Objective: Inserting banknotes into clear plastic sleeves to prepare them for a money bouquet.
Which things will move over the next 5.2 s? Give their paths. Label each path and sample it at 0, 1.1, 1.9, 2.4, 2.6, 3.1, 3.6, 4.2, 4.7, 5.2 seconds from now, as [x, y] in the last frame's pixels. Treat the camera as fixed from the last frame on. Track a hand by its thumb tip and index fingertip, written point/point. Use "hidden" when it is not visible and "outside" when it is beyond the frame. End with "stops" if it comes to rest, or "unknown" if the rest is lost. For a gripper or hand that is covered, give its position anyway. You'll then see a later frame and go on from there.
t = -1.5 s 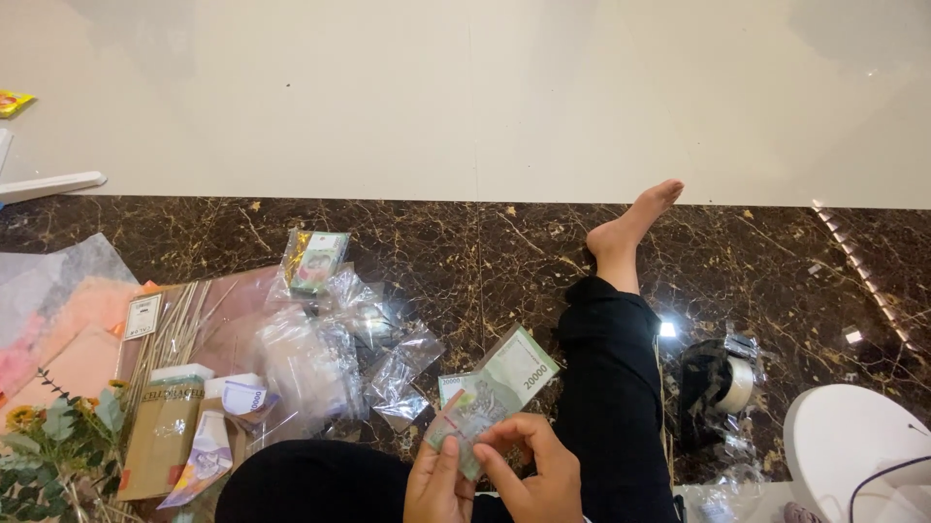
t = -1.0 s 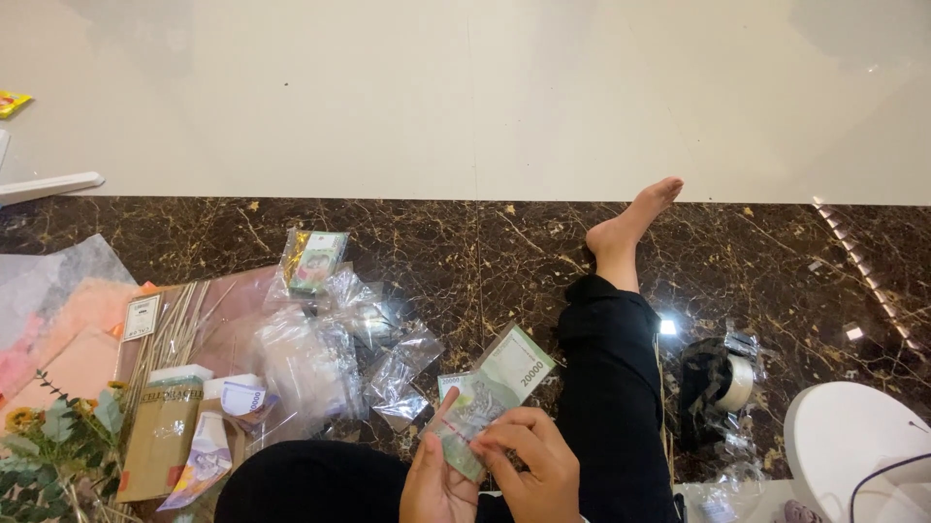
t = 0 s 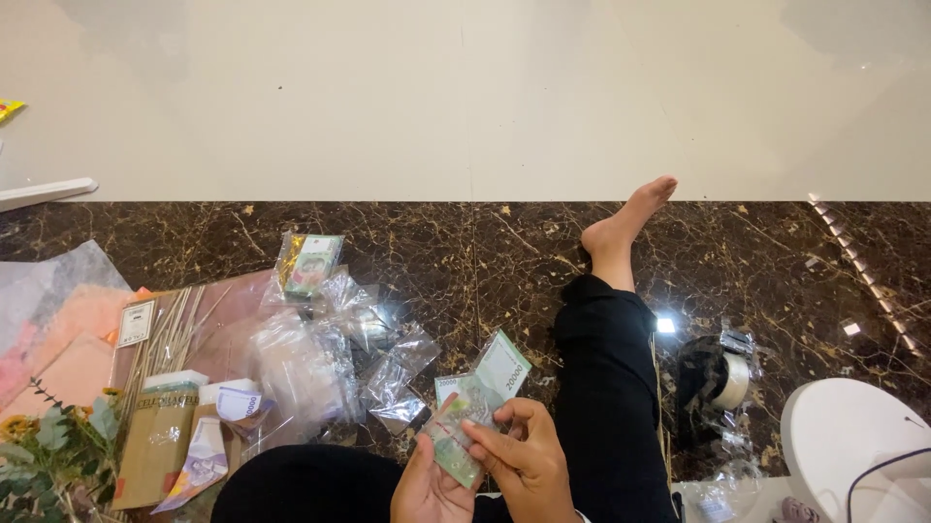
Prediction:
green banknote in clear sleeve: [476, 407] [459, 446] [466, 419] [484, 381] [470, 394] [467, 391] [463, 393] stops
left hand: [421, 440]/[453, 408] [469, 466]/[441, 411] [432, 440]/[433, 430] [385, 426]/[374, 411] [373, 422]/[356, 412] [373, 416]/[354, 404] [374, 404]/[352, 398] [224, 466]/[198, 445] outside outside/[215, 521]
right hand: [474, 448]/[467, 428] [493, 462]/[474, 446] [515, 427]/[510, 412] [524, 396]/[521, 385] [512, 398]/[509, 386] [508, 394]/[514, 380] [503, 398]/[503, 388] [502, 402]/[502, 392] stops

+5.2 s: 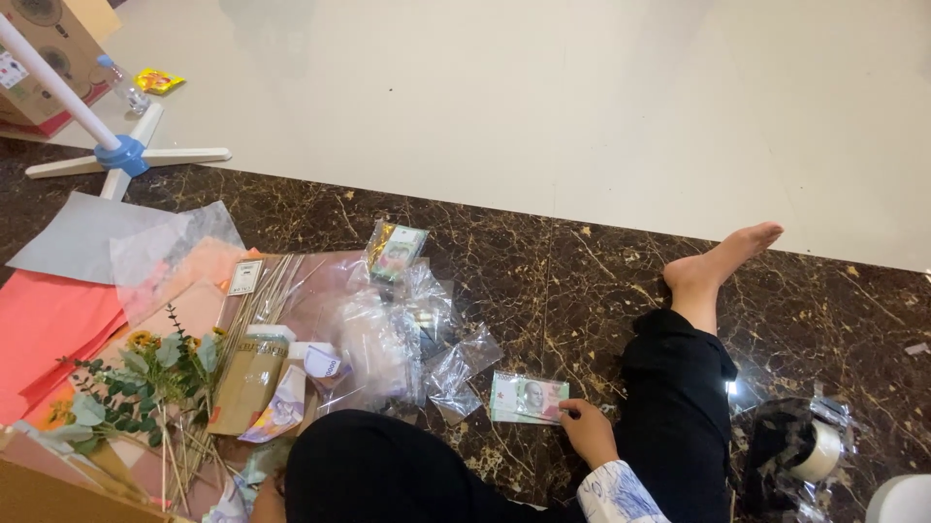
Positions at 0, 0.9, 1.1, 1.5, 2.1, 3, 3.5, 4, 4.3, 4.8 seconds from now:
green banknote in clear sleeve: [529, 397] [545, 386] stops
green 20000 rupiah banknote: [263, 463] [441, 423] [518, 454] [565, 432] [528, 436] [531, 441] [530, 450] stops
left hand: [293, 477]/[284, 464] [432, 420]/[430, 411] [508, 447]/[504, 437] [509, 461]/[514, 447] [511, 448]/[520, 429] [461, 423]/[467, 411] [489, 435]/[488, 412] [480, 426]/[489, 413] [479, 427]/[483, 416] [486, 429]/[494, 416]
right hand: [563, 418]/[561, 410] [547, 420]/[532, 409] [535, 441]/[529, 420] [588, 415]/[580, 403] [565, 458]/[552, 450] [575, 461]/[567, 449] [578, 465]/[566, 444] [593, 465]/[575, 450] [593, 464]/[575, 449] [585, 460]/[577, 428]

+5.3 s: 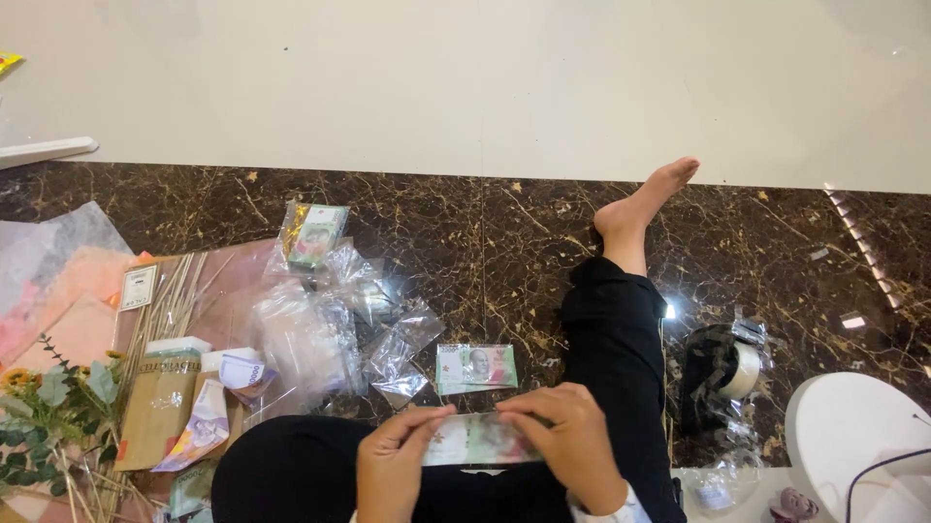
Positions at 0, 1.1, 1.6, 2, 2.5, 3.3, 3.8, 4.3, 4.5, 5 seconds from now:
green 20000 rupiah banknote: [480, 439] [484, 408] [491, 393] [500, 393] [493, 412] [534, 358] [531, 362] [527, 366] [542, 352] [542, 320]
clear plastic sleeve: [400, 356] [400, 356] [400, 356] [400, 356] [400, 356] [404, 356] [407, 354] [408, 354] [414, 356] [489, 381]
left hand: [439, 426]/[447, 411] [439, 415]/[443, 400] [453, 422]/[457, 400] [466, 432]/[469, 415] [455, 441]/[457, 423] [394, 379]/[377, 371] [392, 373]/[387, 362] [406, 368]/[400, 354] [421, 375]/[418, 358] [484, 419]/[472, 380]
right hand: [504, 423]/[502, 410] [530, 403]/[527, 394] [520, 401]/[521, 362] [515, 404]/[514, 403] [539, 410]/[536, 378] [572, 380]/[565, 366] [566, 385]/[572, 359] [561, 388]/[578, 356] [573, 386]/[571, 366] [518, 430]/[563, 351]

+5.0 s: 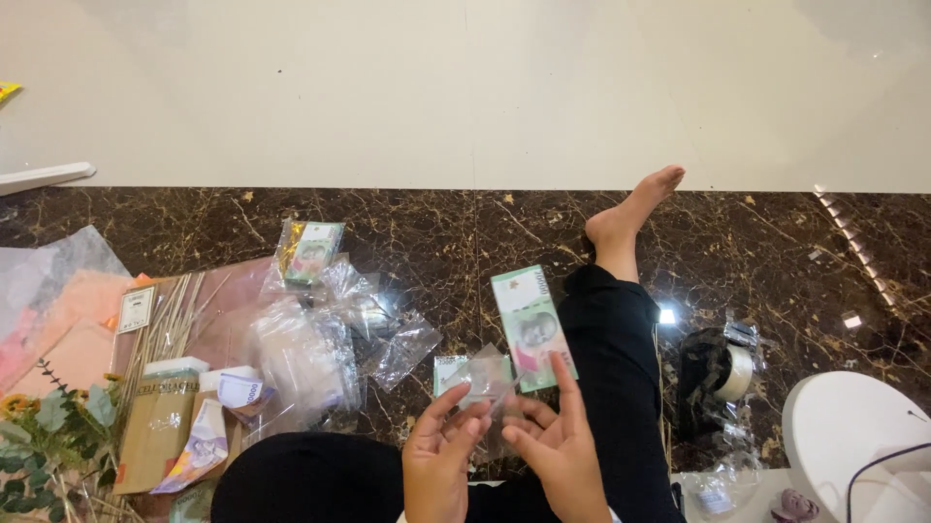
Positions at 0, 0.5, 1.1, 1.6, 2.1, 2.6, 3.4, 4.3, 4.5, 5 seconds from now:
green 20000 rupiah banknote: [532, 328] [524, 334] [529, 330] [524, 329] [522, 327] [523, 326] [506, 325] [516, 315] [506, 323] [526, 331]
clear plastic sleeve: [479, 389] [482, 393] [487, 398] [485, 392] [484, 390] [486, 396] [492, 398] [500, 402] [490, 403] [470, 420]
left hand: [477, 428]/[464, 389] [480, 428]/[459, 395] [477, 435]/[455, 396] [495, 448]/[454, 398] [484, 436]/[458, 396] [487, 446]/[474, 409] [497, 452]/[479, 419] [464, 431]/[498, 418] [447, 423]/[469, 386] [391, 421]/[393, 406]
right hand: [510, 438]/[554, 358] [508, 434]/[549, 373] [516, 425]/[554, 363] [514, 427]/[551, 356] [514, 428]/[550, 355] [521, 422]/[552, 353] [509, 421]/[527, 352] [517, 428]/[554, 354] [509, 440]/[543, 360] [520, 430]/[552, 355]

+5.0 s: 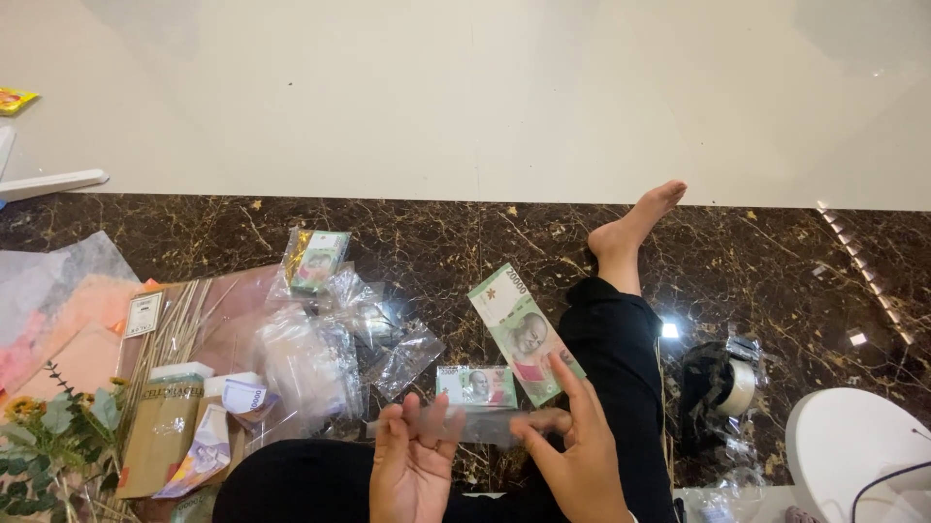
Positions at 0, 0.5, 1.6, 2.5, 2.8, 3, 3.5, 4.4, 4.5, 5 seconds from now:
green 20000 rupiah banknote: [525, 334] [505, 331] [536, 412] [522, 432] [516, 428] [505, 423] [487, 419] [453, 408] [449, 408] [458, 410]
clear plastic sleeve: [468, 424] [462, 408] [442, 399] [433, 408] [438, 406] [435, 404] [442, 412] [428, 401] [429, 402] [440, 404]
left hand: [390, 424]/[392, 410] [470, 421]/[465, 386] [461, 417]/[450, 385] [476, 433]/[461, 399] [480, 433]/[471, 403] [481, 433]/[474, 408] [480, 432]/[472, 416] [484, 430]/[478, 414] [482, 431]/[475, 416] [492, 444]/[483, 421]
right hand: [519, 434]/[551, 358] [502, 439]/[535, 365] [563, 435]/[562, 425] [564, 450]/[566, 439] [558, 442]/[559, 427] [550, 439]/[551, 421] [547, 433]/[544, 419] [520, 437]/[521, 425] [520, 436]/[520, 423] [534, 419]/[524, 401]

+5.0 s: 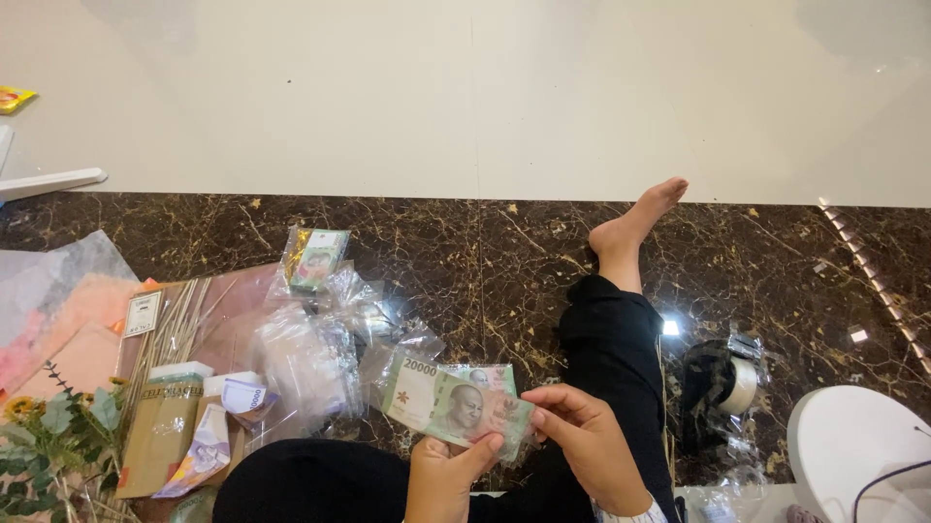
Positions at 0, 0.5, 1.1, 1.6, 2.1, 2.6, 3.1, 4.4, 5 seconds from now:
green 20000 rupiah banknote: [458, 408] [472, 417] [485, 434] [489, 433] [482, 429] [478, 421] [474, 418] [413, 414] [411, 421]
clear plastic sleeve: [441, 402] [453, 411] [469, 435] [474, 435] [475, 431] [478, 424] [479, 421] [425, 414] [422, 418]
left hand: [492, 442]/[483, 419] [495, 451]/[489, 432] [457, 439]/[467, 428] [463, 439]/[469, 425] [464, 437]/[467, 422] [467, 430]/[473, 424] [471, 432]/[476, 419] [430, 421]/[442, 406] [472, 435]/[460, 415]
right hand: [534, 417]/[524, 399] [524, 435]/[518, 423] [519, 459]/[515, 450] [524, 452]/[524, 444] [529, 451]/[527, 440] [533, 444]/[534, 438] [530, 442]/[544, 443] [502, 439]/[495, 415] [497, 441]/[496, 406]

